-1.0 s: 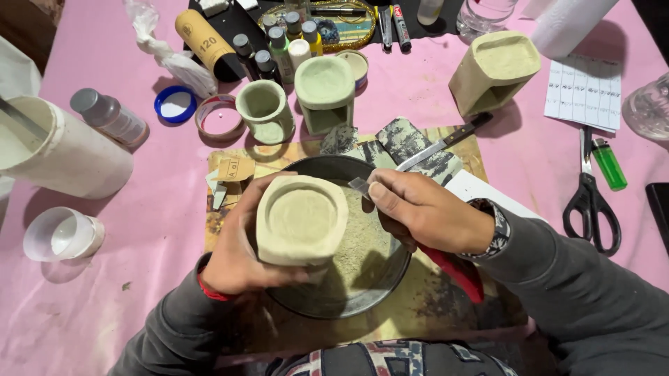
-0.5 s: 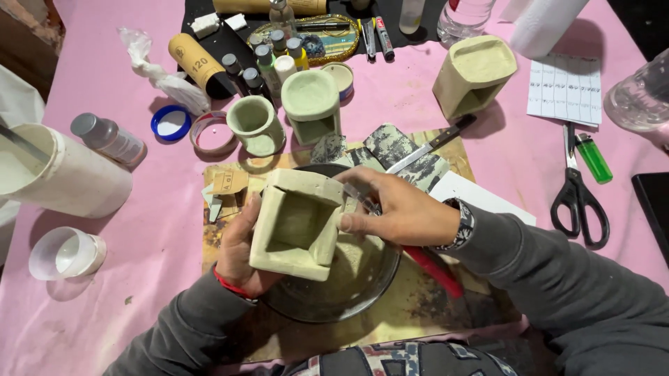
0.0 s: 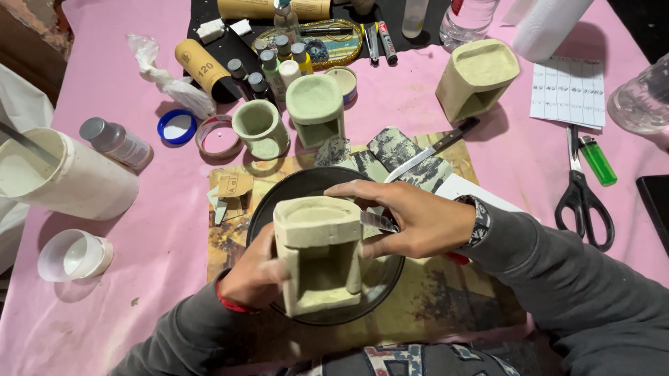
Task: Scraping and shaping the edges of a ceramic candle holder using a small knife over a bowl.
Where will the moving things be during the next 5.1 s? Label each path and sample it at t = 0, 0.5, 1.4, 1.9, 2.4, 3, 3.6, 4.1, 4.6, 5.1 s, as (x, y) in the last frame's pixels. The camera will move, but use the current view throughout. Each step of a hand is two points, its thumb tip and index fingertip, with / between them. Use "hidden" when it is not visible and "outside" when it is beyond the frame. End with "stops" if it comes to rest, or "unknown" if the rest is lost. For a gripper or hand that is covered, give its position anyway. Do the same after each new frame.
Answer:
square beige ceramic candle holder: (319, 254) (304, 242) (306, 235) stops
red-handled utility knife: (416, 238) (413, 235) (405, 272) (408, 277) (402, 277) (399, 274) (397, 269) (395, 272) (393, 283) (396, 282)
left hand: (290, 247)/(322, 208) (303, 282)/(304, 203) (326, 272)/(289, 193) (321, 272)/(284, 190) (325, 271)/(286, 190) (323, 271)/(283, 190) (326, 270)/(286, 194) stops
right hand: (362, 259)/(325, 192) (372, 199)/(374, 221) (359, 221)/(373, 253) (357, 230)/(374, 259) (357, 226)/(372, 252) (356, 222)/(369, 247) (355, 220)/(366, 247) (353, 225)/(365, 251) stops

